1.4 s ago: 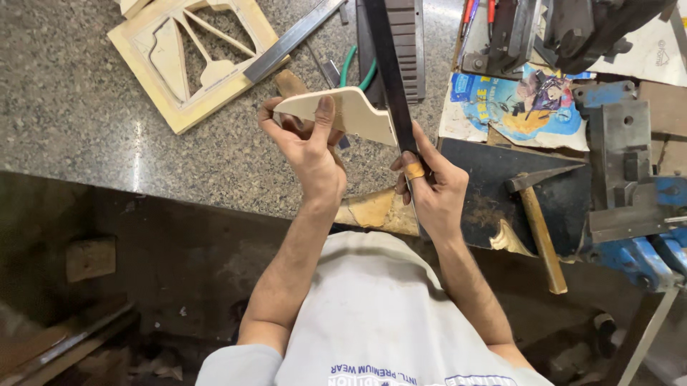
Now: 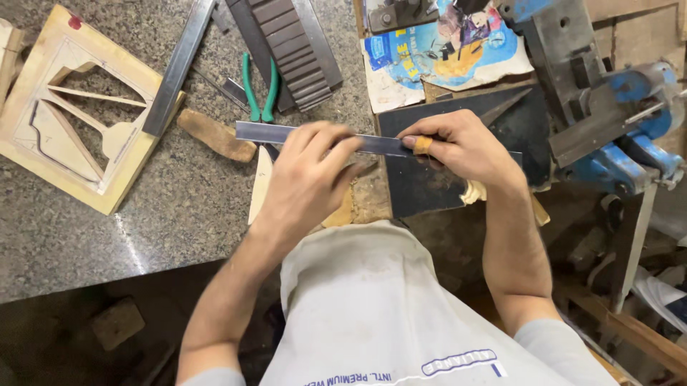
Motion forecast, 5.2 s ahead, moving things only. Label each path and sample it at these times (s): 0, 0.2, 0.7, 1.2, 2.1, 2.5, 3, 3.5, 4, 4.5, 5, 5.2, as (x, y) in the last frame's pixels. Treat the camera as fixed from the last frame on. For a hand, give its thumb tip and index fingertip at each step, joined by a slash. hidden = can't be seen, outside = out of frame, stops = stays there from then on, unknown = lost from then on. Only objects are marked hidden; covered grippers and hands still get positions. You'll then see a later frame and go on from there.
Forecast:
pale triangular plywood piece: (261, 184) (261, 184) (261, 184) (261, 184) (261, 184) (257, 215) (382, 185) (420, 188) (435, 194) (419, 183) stops
dark steel rule strip: (370, 145) (380, 122) (359, 30) outside (279, 201) (196, 272) (240, 226) (338, 218) (366, 239) (416, 215) (404, 224) (398, 218)
left hand: (358, 170)/(354, 146) (381, 138)/(379, 104) (381, 36)/(375, 18) outside (290, 154)/(270, 113) (178, 239)/(150, 221) (248, 225)/(241, 202) (366, 207)/(371, 186) (381, 226)/(379, 206) (416, 220)/(418, 206) (416, 227)/(430, 214) (415, 223)/(425, 207)
right hand: (410, 143)/(400, 140) (412, 122)/(405, 119) (552, 18)/outside (621, 35)/(627, 3) (458, 68)/(434, 30) (285, 206)/(249, 201) (394, 204)/(394, 175) (417, 214)/(433, 181) (445, 208)/(446, 181) (433, 215)/(447, 187) (448, 220)/(449, 208) (448, 213)/(450, 202)

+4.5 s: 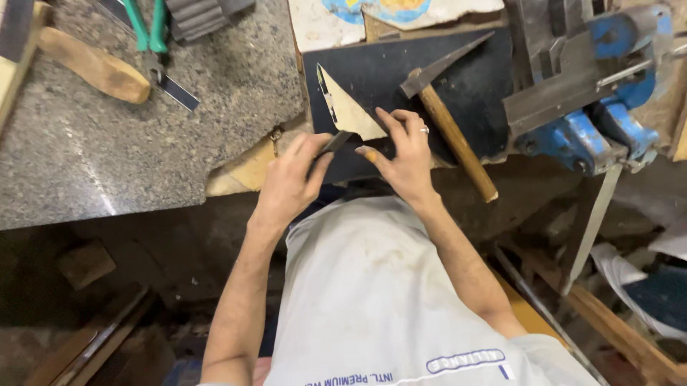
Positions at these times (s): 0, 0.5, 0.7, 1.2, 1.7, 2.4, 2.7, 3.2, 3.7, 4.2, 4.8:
pale triangular plywood piece: (346, 109) (346, 109) (346, 109) (346, 109) (333, 106) (331, 102) (331, 102) (342, 95) stops
dark steel rule strip: (327, 150) (324, 160) (316, 152) (311, 151) (309, 148) (304, 142) (305, 143) (356, 141) outside outside outside
long grey bender lever: (590, 231) (590, 231) (590, 231) (590, 231) (590, 231) (590, 231) (590, 231) (590, 231) (539, 238) (535, 242) (533, 218)
left hand: (327, 156)/(330, 139) (338, 166)/(353, 150) (337, 161)/(349, 142) (340, 149)/(346, 140) (336, 152)/(344, 137) (323, 149)/(336, 132) (323, 151)/(342, 137) (343, 138)/(363, 127) (531, 5)/outside outside outside
right hand: (362, 152)/(379, 116) (382, 159)/(383, 145) (382, 150)/(381, 136) (378, 144)/(381, 125) (378, 143)/(369, 132) (374, 139)/(371, 135) (374, 135)/(373, 135) (425, 165)/(445, 148) (535, 280)/(546, 283) (544, 292)/(556, 288) (530, 265)/(539, 266)

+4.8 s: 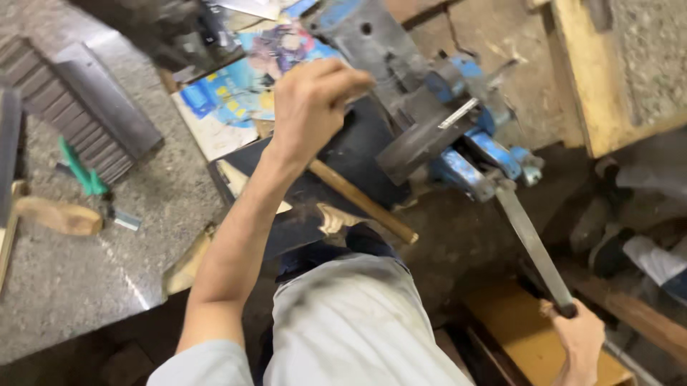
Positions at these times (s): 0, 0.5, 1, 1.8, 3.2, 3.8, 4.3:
pale triangular plywood piece: (238, 182) (238, 182) (263, 186) (253, 195) stops
dark steel rule strip: (349, 99) (224, 199) (234, 190) (203, 215) (149, 126) (155, 137) (155, 137)
wooden-handled hammer: (352, 193) (352, 193) (352, 193) (352, 193) (352, 193) (369, 188) (308, 198)
long grey bender lever: (535, 249) (515, 269) stops
left hand: (354, 87)/(370, 78) (253, 222)/(261, 216) (264, 220)/(270, 211) (217, 259)/(216, 250) (130, 188)/(129, 184) stops
right hand: (543, 301)/(559, 300) (292, 240)/(294, 203) (308, 220)/(296, 203) (270, 258)/(273, 254) (184, 168)/(187, 170) (336, 184)/(354, 168) (260, 235)/(279, 188)

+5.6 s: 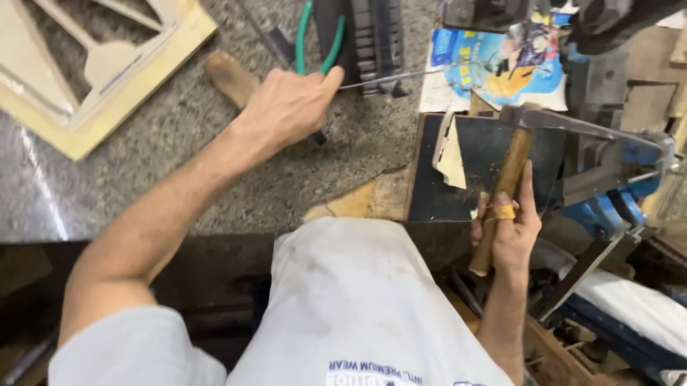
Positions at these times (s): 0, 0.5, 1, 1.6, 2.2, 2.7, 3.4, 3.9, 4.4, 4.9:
dark steel rule strip: (383, 38) (383, 38) (410, 70) (404, 158) (434, 178) (433, 182) (438, 182) stops
wooden-handled hammer: (507, 182) (505, 181) (511, 164) stops
right hand: (498, 196)/(526, 165) (500, 160)/(519, 143) (417, 125)/(419, 114) (461, 194)/(484, 175) (456, 194)/(473, 171) (462, 181)/(464, 173) (461, 175)/(466, 171) (464, 178)/(468, 172) (462, 184)/(481, 167) (467, 185)/(469, 173)

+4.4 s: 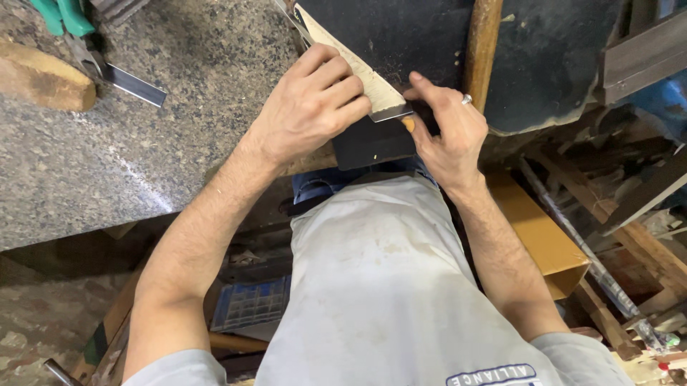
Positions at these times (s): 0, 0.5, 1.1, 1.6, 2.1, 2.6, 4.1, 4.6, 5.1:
pale triangular plywood piece: (360, 70) (360, 73) (359, 71) (364, 90) (378, 118) (382, 118) (353, 107) (353, 103) (349, 99)
dark steel rule strip: (376, 116) (378, 118) (377, 113) (384, 114) (356, 19) (362, 0) (365, 123) (353, 130) (353, 129)
slim metal file: hidden hidden hidden hidden hidden hidden (428, 122) (395, 104) (381, 108)
left hand: (354, 108)/(350, 104) (356, 109)/(352, 104) (356, 108)/(354, 101) (361, 112)/(359, 105) (374, 113)/(370, 109) (385, 118)/(376, 108) (337, 119)/(336, 118) (334, 130)/(333, 123) (332, 125)/(331, 121)
right hand: (408, 109)/(417, 76) (418, 108)/(403, 90) (413, 107)/(399, 95) (391, 119)/(408, 75) outside (87, 41)/(74, 32) (435, 135)/(426, 122) (405, 115)/(398, 97) (395, 115)/(387, 98)

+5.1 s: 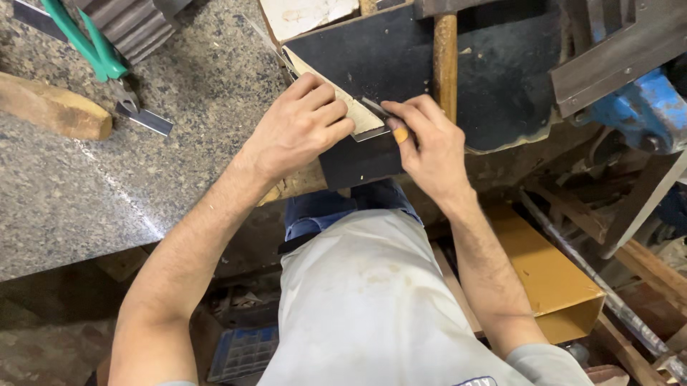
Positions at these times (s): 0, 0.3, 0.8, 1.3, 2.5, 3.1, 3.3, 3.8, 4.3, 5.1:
pale triangular plywood piece: (349, 104) (345, 100) (340, 96) (339, 95) (345, 81) stops
dark steel rule strip: (357, 137) (358, 136) (358, 136) (358, 137) (348, 189) (496, 136) (543, 69) outside outside hidden
long grey bender lever: (644, 202) (644, 202) (644, 202) (644, 202) (644, 202) (641, 184) (586, 174) (578, 214) (541, 186) (544, 188)
slim metal file: (381, 112) (383, 113) (382, 123) (377, 126) (454, 127) hidden hidden hidden hidden hidden
left hand: (336, 132)/(335, 127) (337, 135)/(335, 128) (337, 134)/(335, 128) (337, 133)/(335, 128) (385, 185)/(404, 158) (531, 120)/(537, 82) (591, 38)/outside outside outside outside
right hand: (394, 118)/(386, 102) (392, 120)/(384, 102) (398, 125)/(378, 118) (401, 130)/(373, 122) (441, 191)/(447, 170) (606, 202)/(653, 191) (573, 213)/(587, 216) (605, 277)/(609, 274) (560, 238)/(564, 242) (563, 234)/(567, 236)

